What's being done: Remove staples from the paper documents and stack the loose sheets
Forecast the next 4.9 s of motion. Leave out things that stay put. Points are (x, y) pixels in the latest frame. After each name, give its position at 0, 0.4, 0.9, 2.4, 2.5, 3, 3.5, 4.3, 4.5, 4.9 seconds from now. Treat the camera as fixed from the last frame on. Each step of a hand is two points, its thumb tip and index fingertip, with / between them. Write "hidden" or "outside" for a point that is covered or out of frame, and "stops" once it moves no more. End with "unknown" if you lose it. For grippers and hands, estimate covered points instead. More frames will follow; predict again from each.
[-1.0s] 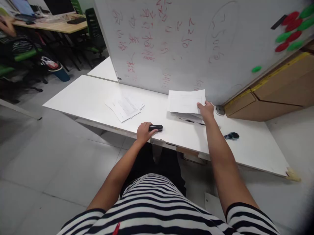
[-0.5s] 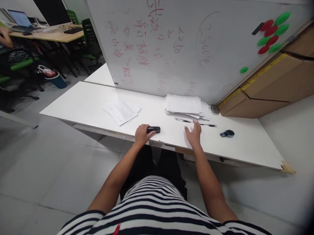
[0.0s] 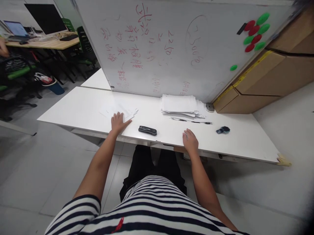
paper document with printed tables: (119, 111) (117, 112) (117, 112) (118, 112) (118, 112) (117, 111) (120, 112) (176, 134) stops
left hand: (131, 119)/(124, 112) (126, 118)/(124, 118) (124, 117)/(123, 116) (124, 118)/(124, 117) (125, 118)/(124, 116) (123, 118)/(122, 117) (122, 119)/(124, 118) (155, 128)/(156, 127) (153, 128)/(153, 126) (159, 129)/(153, 120)
right hand: (185, 133)/(183, 131) (184, 134)/(184, 131) (184, 134)/(186, 129) (184, 133)/(185, 130) (184, 133)/(184, 130) (184, 134)/(184, 130) (184, 133)/(185, 130) (186, 133)/(187, 126) (187, 131)/(188, 130) (188, 132)/(190, 132)

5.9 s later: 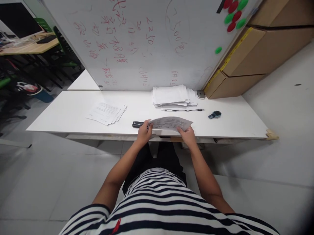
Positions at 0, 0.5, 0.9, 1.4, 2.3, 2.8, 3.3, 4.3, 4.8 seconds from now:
black stapler: (138, 124) (138, 124) (144, 125) (144, 124) (147, 126) (137, 123) (147, 125) stops
paper document with printed tables: (170, 124) (169, 126) (174, 130) (166, 132) (164, 132) (163, 134) (164, 134) (173, 130) (170, 132)
left hand: (152, 124)/(153, 122) (151, 125)/(151, 122) (145, 128)/(144, 123) (145, 128)/(143, 124) (150, 114)/(149, 112) (155, 118)/(151, 114) (148, 119)/(148, 119) (147, 120)/(145, 124) (147, 120)/(145, 125)
right hand: (178, 127)/(180, 124) (177, 129)/(179, 126) (184, 134)/(186, 131) (175, 135)/(177, 131) (172, 135)/(174, 132) (171, 137)/(172, 134) (172, 137)/(172, 134) (184, 135)/(184, 131) (181, 137)/(180, 135)

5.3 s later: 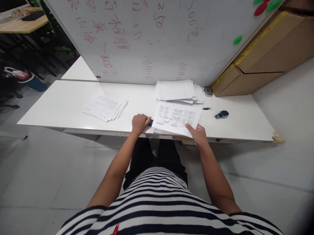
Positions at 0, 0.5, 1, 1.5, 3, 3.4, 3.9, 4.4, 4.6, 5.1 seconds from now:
black stapler: (150, 122) (149, 123) (150, 123) (149, 123) (144, 122) stops
paper document with printed tables: (177, 118) (173, 91) stops
paper document with printed form: (103, 108) (103, 108) (103, 108) (103, 108) (102, 107) (106, 106) (106, 106) (106, 107) (105, 107) (117, 97)
left hand: (150, 117)/(146, 122) (150, 117)/(146, 121) (149, 117)/(146, 121) (149, 118)/(146, 121) (105, 116)/(94, 109) (112, 114)/(101, 109) (109, 114)/(104, 112) (105, 114)/(102, 113) (104, 115)/(99, 112) (116, 109)/(110, 106)
right hand: (186, 124)/(186, 122) (188, 86)/(199, 80) (181, 118)/(185, 113) stops

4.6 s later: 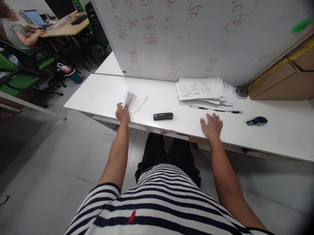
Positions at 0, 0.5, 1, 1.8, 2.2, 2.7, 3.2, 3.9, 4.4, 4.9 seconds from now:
paper document with printed form: (128, 99) (142, 90) (194, 123) (197, 118) (197, 121) (195, 127) (196, 130) (187, 130) stops
left hand: (126, 106)/(122, 104) (139, 101)/(134, 98) (173, 118)/(177, 117) (182, 119)/(182, 117) (183, 122)/(183, 121) (181, 129)/(181, 128) (168, 120)/(166, 115) (166, 122)/(166, 116) (176, 111)/(173, 110) (181, 114)/(178, 106)
right hand: (202, 119)/(207, 114) (201, 118)/(206, 112) (204, 126)/(201, 117) (207, 123)/(208, 119) (203, 123)/(202, 120) (201, 134)/(198, 132) (204, 137)/(202, 136) (196, 136)/(195, 136) stops

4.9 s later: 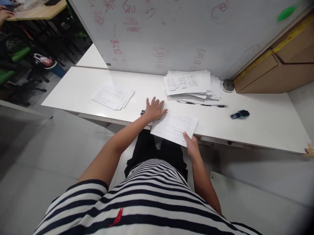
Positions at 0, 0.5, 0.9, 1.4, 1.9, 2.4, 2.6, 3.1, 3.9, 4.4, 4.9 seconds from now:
black stapler: (144, 114) (154, 117) (150, 107) (149, 106) (150, 108) stops
paper document with printed form: (175, 127) (173, 127) (192, 119) (189, 126) (179, 123) (192, 75) (193, 81) stops
left hand: (167, 109)/(164, 101) (154, 107)/(155, 104) (151, 109)/(147, 107) (150, 109)/(147, 105) (151, 110)/(148, 106) stops
right hand: (184, 132)/(182, 130) (186, 133)/(184, 130) (206, 128)/(204, 124) (198, 132)/(198, 127) (190, 129)/(190, 125) (204, 76)/(207, 76) (201, 86)/(221, 74) (192, 132)/(194, 125) (175, 91)/(172, 85) (179, 95)/(178, 84) (179, 94)/(179, 84)

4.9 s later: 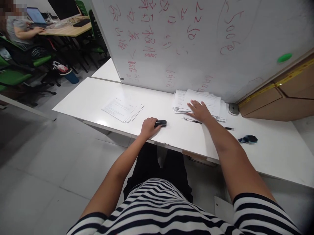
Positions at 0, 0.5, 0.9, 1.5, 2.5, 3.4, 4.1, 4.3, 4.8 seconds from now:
black stapler: (160, 123) (156, 129) stops
paper document with faint text: (121, 110) (121, 110) (121, 110) (127, 110) (125, 108) (132, 111) (176, 153) (177, 154) (194, 143)
left hand: (160, 125)/(158, 122) (155, 121)/(153, 113) (131, 114)/(125, 110) (127, 114)/(127, 113) (128, 113)/(124, 110) (130, 113)/(128, 114) (159, 145)/(164, 145) (150, 141)/(161, 139) (168, 138)/(169, 133)
right hand: (188, 112)/(188, 103) (182, 147)/(184, 138) (183, 147)/(185, 139) (183, 146)/(185, 139) (183, 146)/(185, 139) (183, 147)/(185, 139) (189, 154)/(184, 147) (191, 154)/(189, 151) (201, 147)/(203, 139)

